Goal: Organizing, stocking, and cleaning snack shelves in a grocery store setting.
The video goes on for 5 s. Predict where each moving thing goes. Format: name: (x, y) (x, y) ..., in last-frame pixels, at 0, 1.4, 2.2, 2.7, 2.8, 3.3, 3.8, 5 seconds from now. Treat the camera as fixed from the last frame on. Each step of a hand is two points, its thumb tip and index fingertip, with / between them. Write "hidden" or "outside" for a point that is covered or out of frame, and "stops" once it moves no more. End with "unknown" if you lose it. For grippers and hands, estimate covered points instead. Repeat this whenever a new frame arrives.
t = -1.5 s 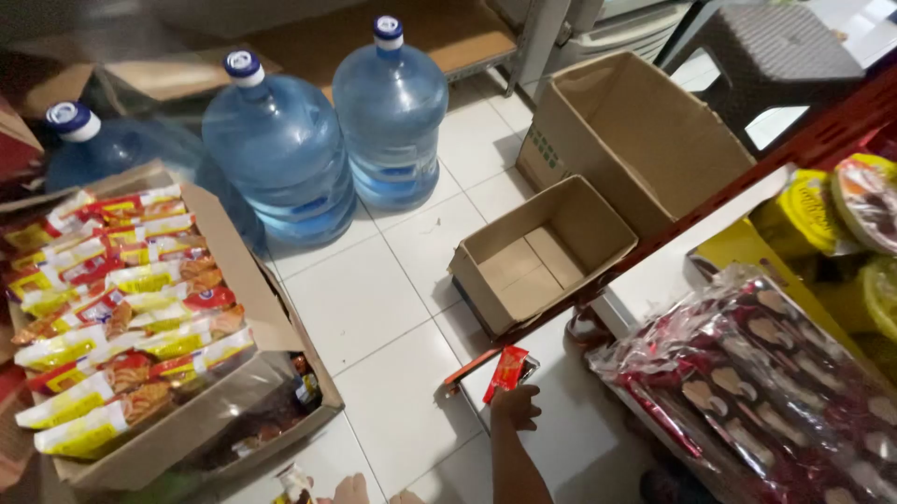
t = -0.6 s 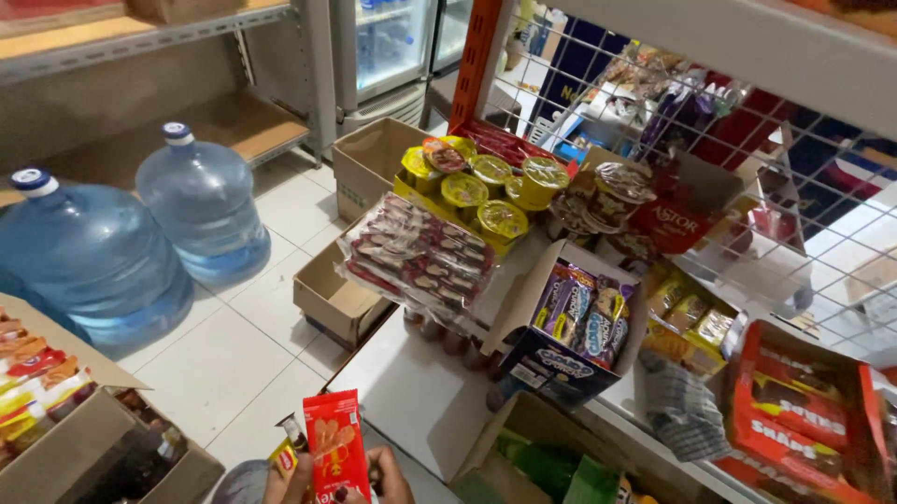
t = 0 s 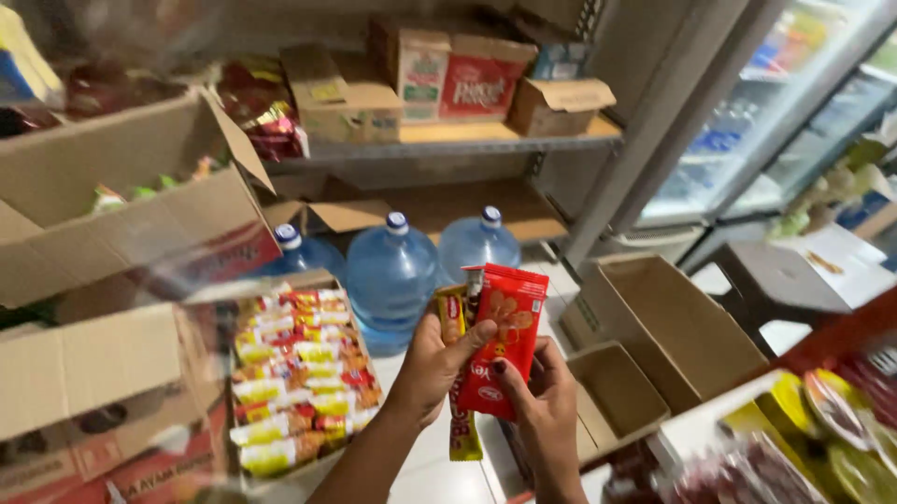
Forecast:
red snack packet: (502, 340) outside outside stops
yellow Big Rolls wafer pack: (457, 375) outside outside outside outside hidden outside outside
white and brown snack packet: (474, 291) outside outside outside stops
left hand: (490, 326)/(482, 299) outside outside outside outside outside outside outside
right hand: (502, 365)/(508, 348) outside outside outside outside unknown

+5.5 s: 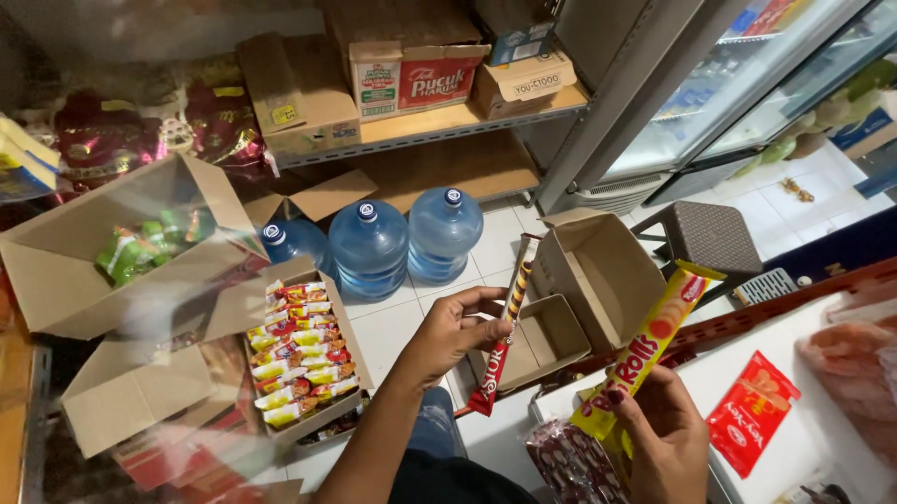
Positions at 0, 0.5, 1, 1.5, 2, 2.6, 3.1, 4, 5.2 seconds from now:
yellow Big Rolls wafer pack: (646, 350) (635, 243) (651, 281) (711, 191) (759, 161) (768, 143) (781, 148) (829, 188) outside
Astor wafer stick pack: (506, 325) (518, 174) (559, 123) (627, 114) (716, 133) (761, 126) (771, 127) (834, 158) outside
left hand: (507, 323)/(511, 296) (518, 169)/(530, 167) (561, 115)/(569, 121) (630, 108)/(635, 112) (716, 125)/(723, 133) (762, 118)/(770, 131) (775, 119)/(781, 133) (837, 150)/(845, 164) outside
right hand: (621, 394)/(629, 367) (598, 267)/(626, 251) (622, 284)/(654, 293) (684, 190)/(713, 197) (730, 153)/(758, 166) (745, 132)/(766, 151) (759, 139)/(784, 156) (806, 171)/(824, 197) (872, 144)/outside

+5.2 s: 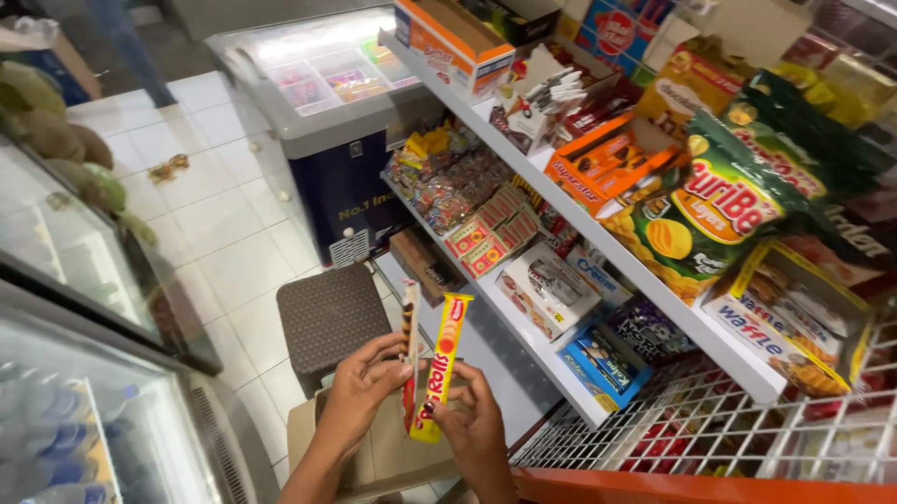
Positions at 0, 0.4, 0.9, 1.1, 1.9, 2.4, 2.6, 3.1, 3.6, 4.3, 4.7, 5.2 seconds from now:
yellow Big Rolls wafer pack: (440, 367) (449, 360) (507, 348) (693, 321) (877, 63) hidden hidden hidden hidden hidden hidden hidden
Astor wafer stick pack: (409, 356) (419, 344) (416, 312) (494, 281) (537, 272) (562, 232) (600, 191) outside hidden hidden hidden hidden
left hand: (406, 369)/(406, 340) (417, 356)/(419, 327) (412, 317)/(423, 298) (490, 289)/(500, 270) (535, 278)/(537, 257) (562, 244)/(564, 220) (573, 234)/(570, 199) (498, 249)/(484, 205) (491, 251)/(478, 209) (473, 366)/(480, 330) (499, 459)/(519, 437) outside
right hand: (431, 408)/(446, 369) (435, 398)/(450, 364) (497, 348)/(515, 325) (704, 320)/(719, 298) (868, 70)/outside (655, 146)/(653, 114) (630, 162)/(628, 156) outside outside/(887, 57) (538, 432)/(542, 413) outside outside

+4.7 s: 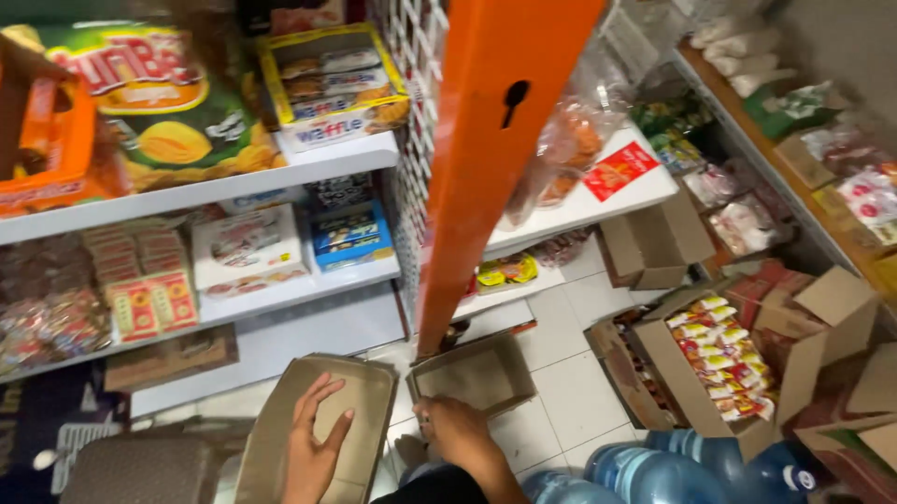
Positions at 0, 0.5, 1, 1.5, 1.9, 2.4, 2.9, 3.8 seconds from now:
left hand: (351, 417)/(341, 388) (463, 396)/(465, 371) (609, 403)/(616, 351) (667, 348)/(657, 303) (660, 336)/(650, 291) (700, 336)/(677, 299) (654, 342)/(631, 309) (721, 339)/(699, 308)
right hand: (427, 428)/(417, 411) (534, 408)/(532, 384) (637, 441)/(653, 411) (749, 393)/(760, 364) (711, 404)/(728, 374) (751, 387)/(783, 360) (719, 400)/(743, 369) (736, 382)/(767, 353)

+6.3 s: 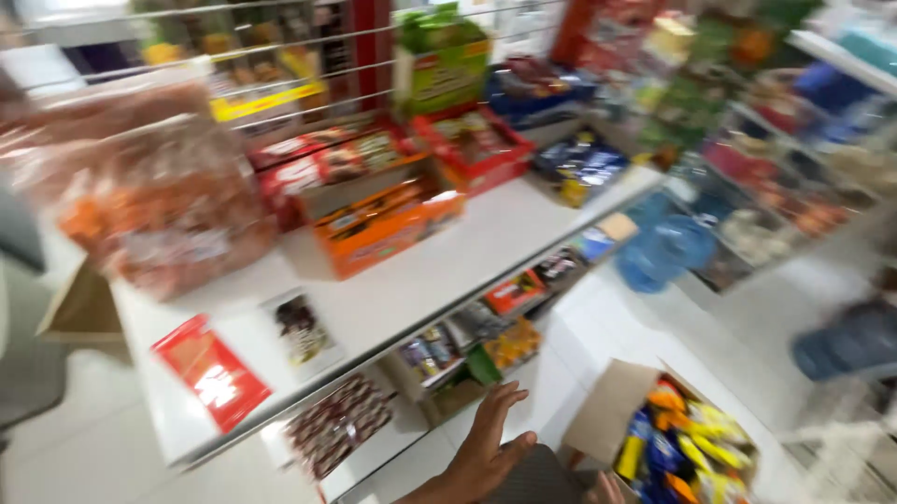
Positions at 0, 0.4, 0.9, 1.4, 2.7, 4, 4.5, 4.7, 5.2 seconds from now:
red snack packet: (210, 371) (210, 371) (210, 371) (206, 336) (447, 139) (447, 135) (451, 142) stops
white and brown snack packet: (300, 330) (300, 330) (300, 330) (267, 323) (480, 121) (480, 122) stops
left hand: (531, 434)/(523, 395) (435, 432)/(425, 413) (276, 496)/(255, 475) (237, 377)/(165, 355) (419, 229)/(386, 212) (499, 188)/(472, 153) (503, 200)/(486, 161) (526, 283)/(536, 261) (451, 428)/(445, 402)
right hand: (573, 470)/(589, 449) (485, 406)/(493, 368) (377, 389)/(362, 374) (264, 368)/(271, 301) (485, 133)/(494, 109) (501, 111)/(503, 115) (518, 119)/(516, 104) (579, 188)/(582, 173) (451, 359)/(459, 341)

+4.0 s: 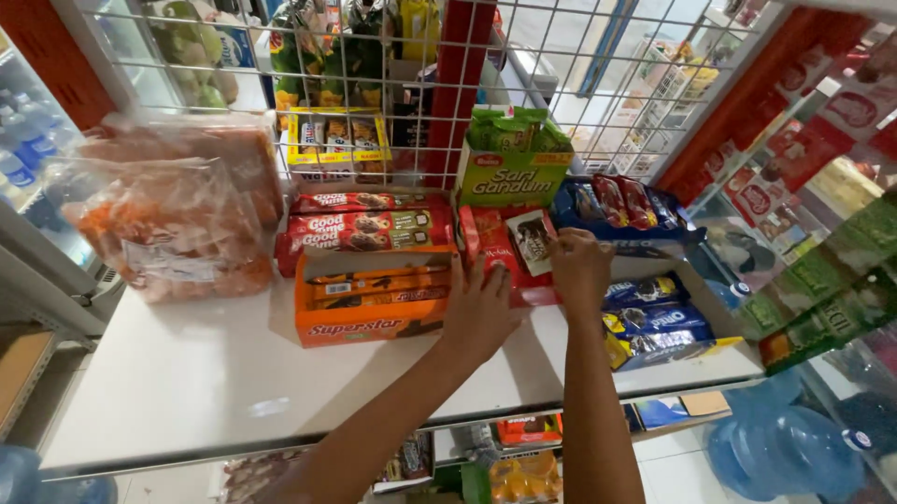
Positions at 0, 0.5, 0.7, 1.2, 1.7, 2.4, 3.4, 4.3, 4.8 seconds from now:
open dark blue box of crunchy bars: (409, 459) (409, 459) (409, 459) (409, 459) (403, 457) outside (152, 475) (118, 409) (128, 381)
left hand: (521, 321)/(505, 273) (511, 338)/(505, 289) (484, 456)/(503, 436) outside outside outside (115, 388)/(116, 317) (125, 502)/outside (75, 439)/(15, 359)
right hand: (554, 239)/(557, 243) (563, 255)/(566, 239) (599, 363)/(607, 347) (428, 480)/(449, 461) (439, 472)/(431, 466) outside (262, 418)/(265, 424) (242, 367)/(211, 341) (218, 422)/(207, 378)

